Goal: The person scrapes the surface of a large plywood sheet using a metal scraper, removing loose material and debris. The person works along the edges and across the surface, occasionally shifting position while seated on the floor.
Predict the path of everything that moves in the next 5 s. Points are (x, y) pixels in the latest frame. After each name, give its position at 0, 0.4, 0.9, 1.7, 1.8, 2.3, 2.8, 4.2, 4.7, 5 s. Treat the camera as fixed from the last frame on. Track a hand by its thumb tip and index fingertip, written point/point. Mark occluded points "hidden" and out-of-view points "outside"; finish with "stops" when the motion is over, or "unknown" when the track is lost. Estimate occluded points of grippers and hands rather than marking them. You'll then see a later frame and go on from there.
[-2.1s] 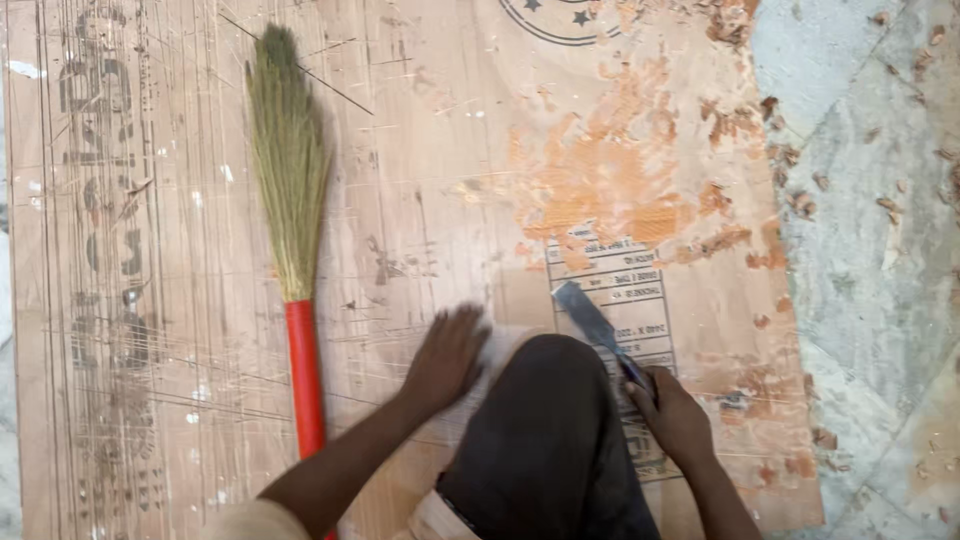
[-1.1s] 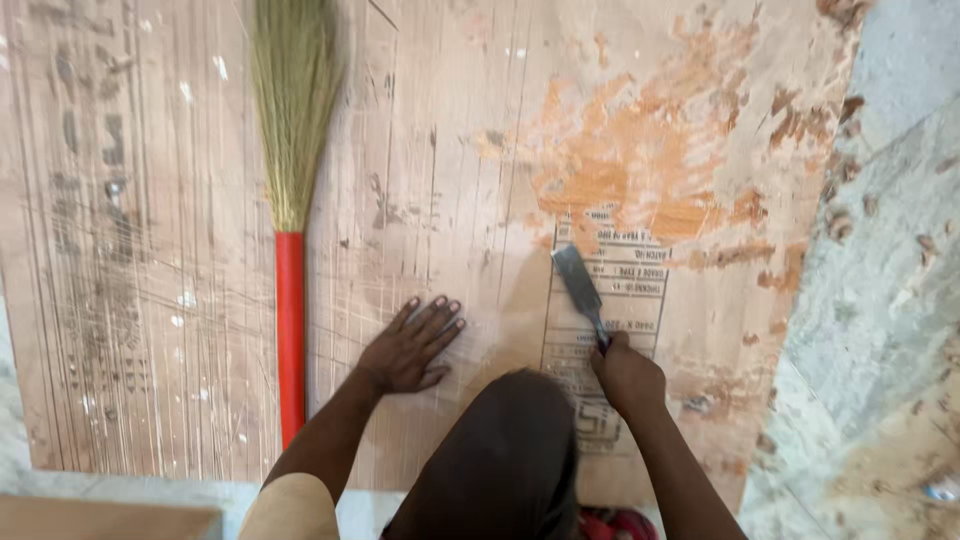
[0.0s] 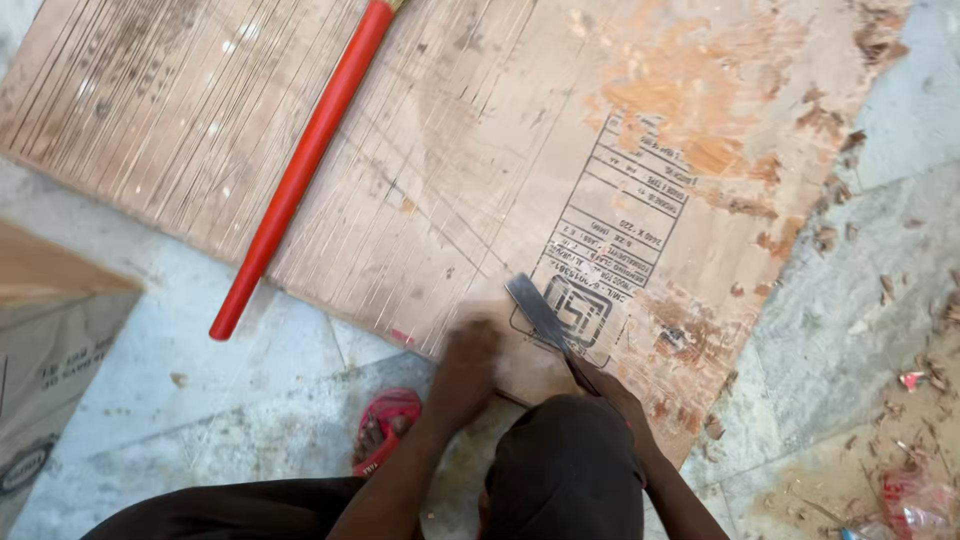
metal chisel scraper with wooden handle: (558, 339) (539, 368) (491, 342) (415, 357) (404, 350) (412, 348) (398, 335) (390, 347) (406, 325) (396, 332)
left hand: (486, 357)/(493, 324) (556, 407)/(565, 363) (527, 398)/(528, 358) (384, 304)/(364, 288) (376, 331)/(352, 316) (398, 402)/(396, 389) (391, 394)/(392, 398) (362, 404)/(374, 422) (371, 398)/(384, 422) (371, 404)/(383, 421)
right hand: (584, 391)/(581, 361) (579, 422)/(570, 383) (529, 394)/(524, 364) (406, 372)/(408, 366) (394, 351)/(395, 362) (408, 349)/(416, 354) (392, 332)/(404, 355) (381, 335)/(393, 354) (396, 328)/(411, 351) (388, 338)/(403, 350)

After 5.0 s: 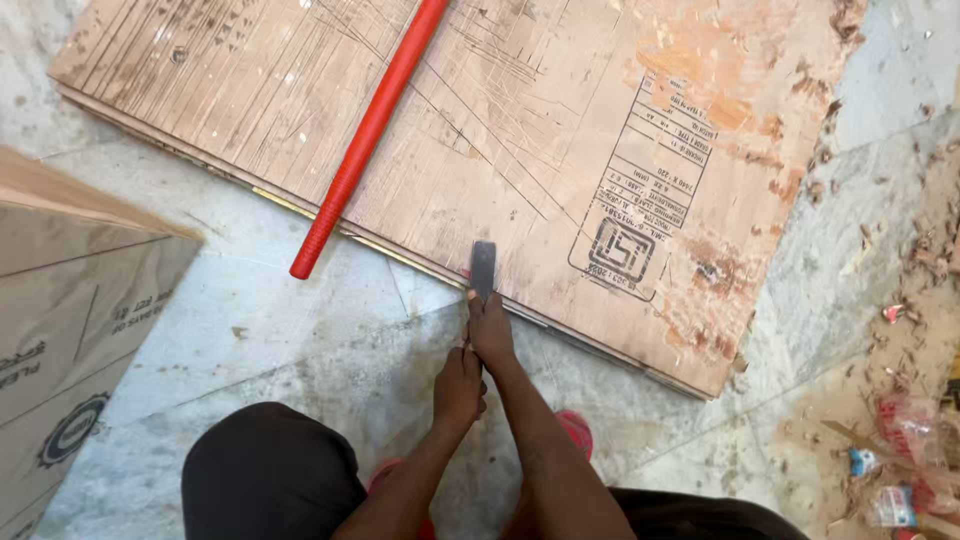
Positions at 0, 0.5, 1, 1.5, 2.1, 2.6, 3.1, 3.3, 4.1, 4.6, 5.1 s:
metal chisel scraper with wooden handle: (480, 297) (486, 299) (485, 314) (483, 313) (490, 307) (488, 307) (490, 281) (487, 298) (485, 307) (490, 305) (497, 283)
left hand: (470, 361)/(478, 380) (479, 355)/(487, 374) (479, 353)/(484, 375) (477, 356)/(484, 376) (484, 349)/(492, 373) (481, 350)/(490, 373) (484, 352)/(483, 359) (483, 348)/(490, 368) stops
right hand: (472, 303)/(478, 320) (477, 296)/(482, 312) (474, 297)/(483, 320) (472, 296)/(483, 315) stops

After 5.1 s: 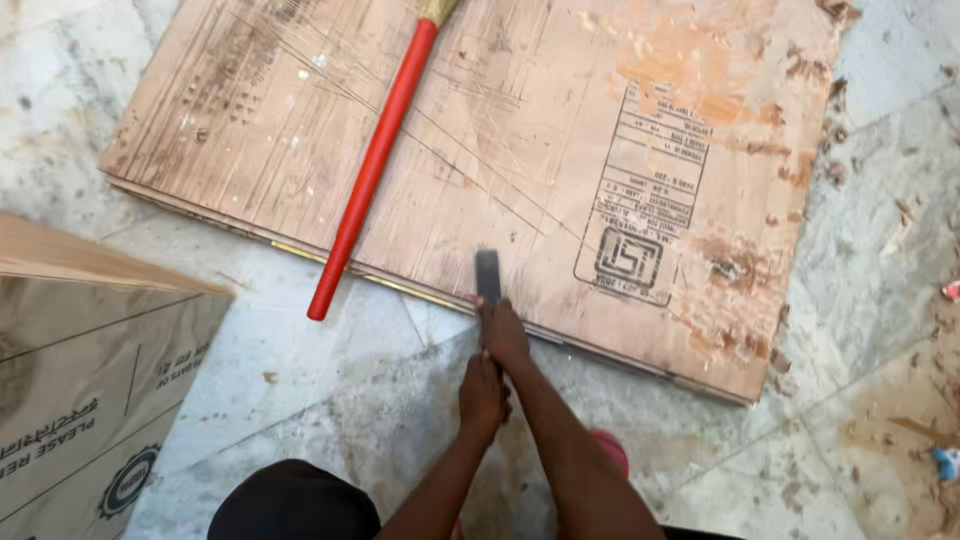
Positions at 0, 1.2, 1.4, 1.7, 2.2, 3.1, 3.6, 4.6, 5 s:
metal chisel scraper with wooden handle: (490, 303) (485, 324) (489, 320) (487, 319) (486, 298) (489, 311) (489, 317) (483, 299) (491, 306)
left hand: (485, 371)/(494, 388) (484, 366)/(496, 382) (485, 366)/(498, 386) (485, 366)/(496, 385) (487, 368)/(497, 385) (491, 371)/(501, 389) (487, 368)/(498, 383) (494, 364)/(503, 383) (506, 371)/(498, 375)

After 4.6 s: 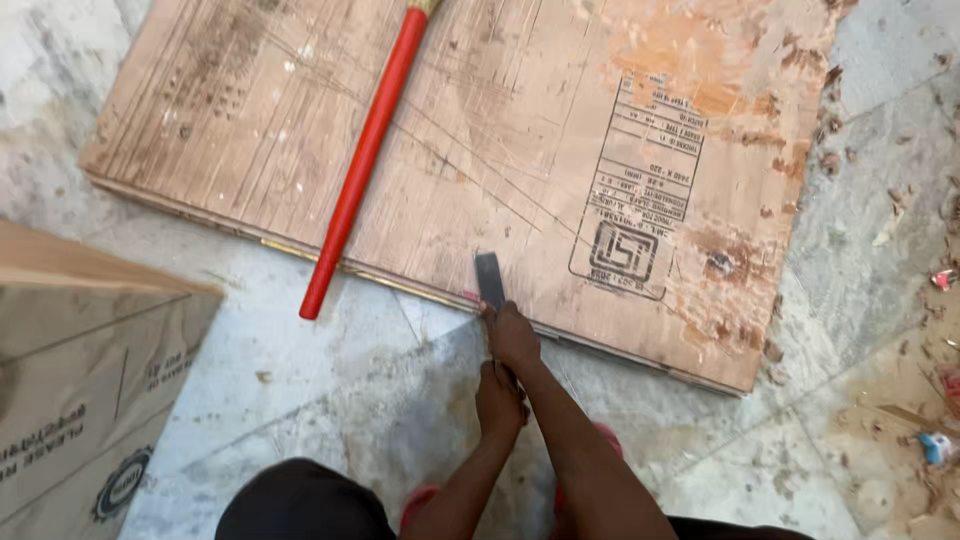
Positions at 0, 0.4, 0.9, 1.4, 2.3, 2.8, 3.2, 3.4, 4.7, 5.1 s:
metal chisel scraper with wooden handle: (495, 306) (502, 313) (503, 298) (514, 317) (509, 325) (515, 297) (510, 334) (506, 324) (459, 308) (442, 274)
left hand: (506, 371)/(516, 390) (518, 378)/(511, 383) (500, 346)/(512, 349) (520, 337)/(501, 327) (514, 367)/(509, 311) (512, 359)/(511, 309) (514, 351)/(517, 299) (507, 375)/(511, 323) (472, 351)/(464, 306) (450, 322)/(443, 278)
right hand: (484, 314)/(505, 330) (490, 314)/(503, 326) (501, 292)/(508, 311) (522, 367)/(528, 337) (517, 360)/(524, 335) (517, 361)/(526, 333) (521, 375)/(529, 348) (518, 395)/(524, 366) (474, 360)/(476, 336) (455, 330)/(457, 302)

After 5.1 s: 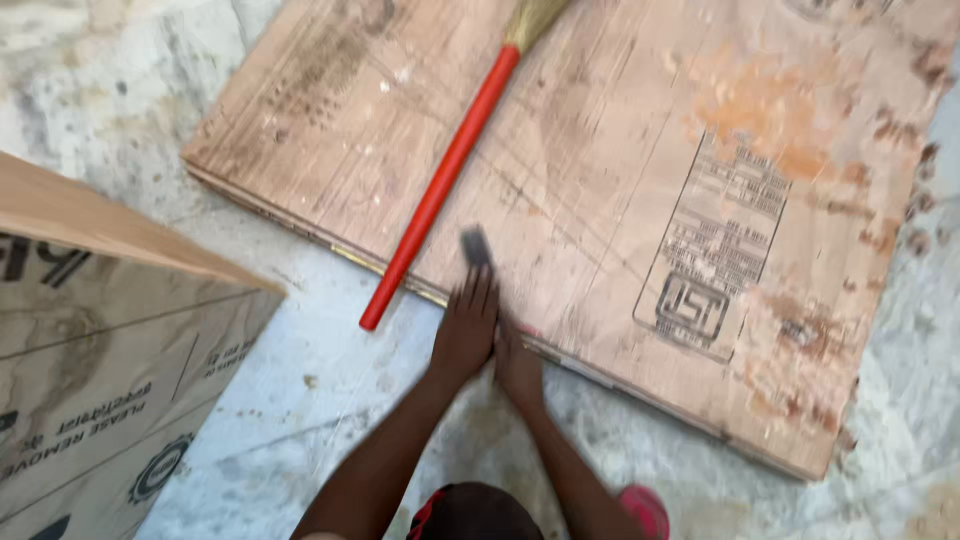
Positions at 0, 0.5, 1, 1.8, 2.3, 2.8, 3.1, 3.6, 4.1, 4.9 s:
metal chisel scraper with wooden handle: (487, 280) (498, 272) (509, 231) (501, 238) (493, 218) (492, 206) (501, 233) (549, 230) (571, 220) (599, 291)
left hand: (492, 329)/(488, 285) (508, 301)/(505, 255) (517, 287)/(515, 243) (514, 267)/(511, 222) (503, 250)/(499, 206) (500, 245)/(497, 202) (511, 266)/(509, 220) (551, 270)/(557, 228) (570, 278)/(577, 233) (594, 346)/(607, 300)
right hand: (496, 337)/(500, 310) (506, 293)/(511, 267) (520, 293)/(525, 271) (513, 262)/(518, 238) (504, 249)/(507, 229) (505, 253)/(508, 235) (508, 256)/(517, 234) (555, 276)/(563, 256) (577, 287)/(582, 271) (596, 349)/(605, 328)

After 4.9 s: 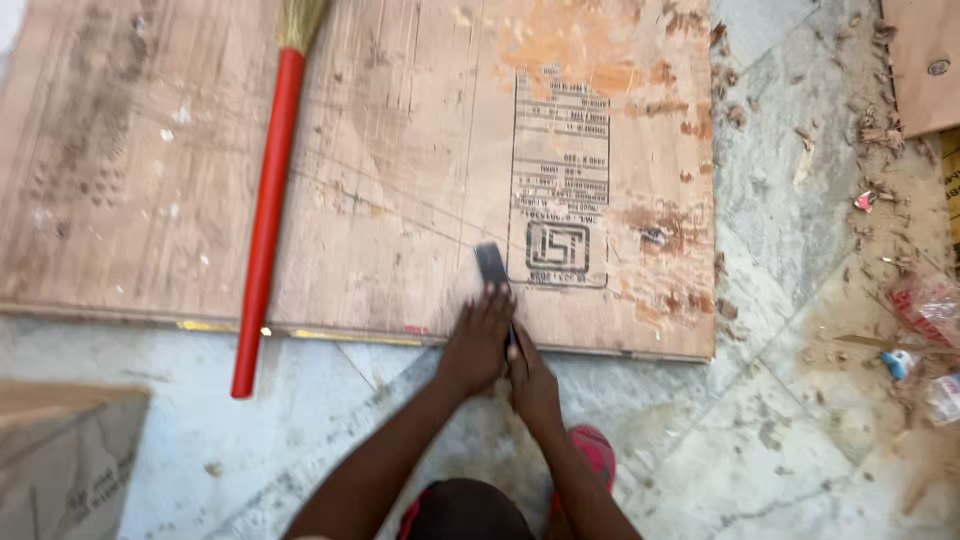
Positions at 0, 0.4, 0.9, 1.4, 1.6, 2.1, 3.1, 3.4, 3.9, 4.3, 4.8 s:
metal chisel scraper with wooden handle: (501, 295) (511, 315) (531, 393) (566, 408) (628, 432) (738, 434) (670, 352) (687, 365) (700, 370) (693, 357) (690, 354)
left hand: (511, 350)/(511, 303) (514, 358)/(519, 312) (539, 422)/(534, 404) (592, 412)/(562, 381) (644, 420)/(586, 403) (659, 440)/(649, 431) (702, 400)/(699, 365) (720, 421)/(717, 375) (732, 412)/(727, 365) stops
right hand: (512, 354)/(517, 328) (523, 367)/(529, 341) (561, 445)/(560, 420) (600, 455)/(585, 442) (668, 473)/(652, 458) (780, 466)/(750, 431) (722, 409)/(702, 388) (738, 415)/(716, 393) (742, 412)/(723, 392) (746, 406)/(723, 382) (740, 405)/(720, 382)

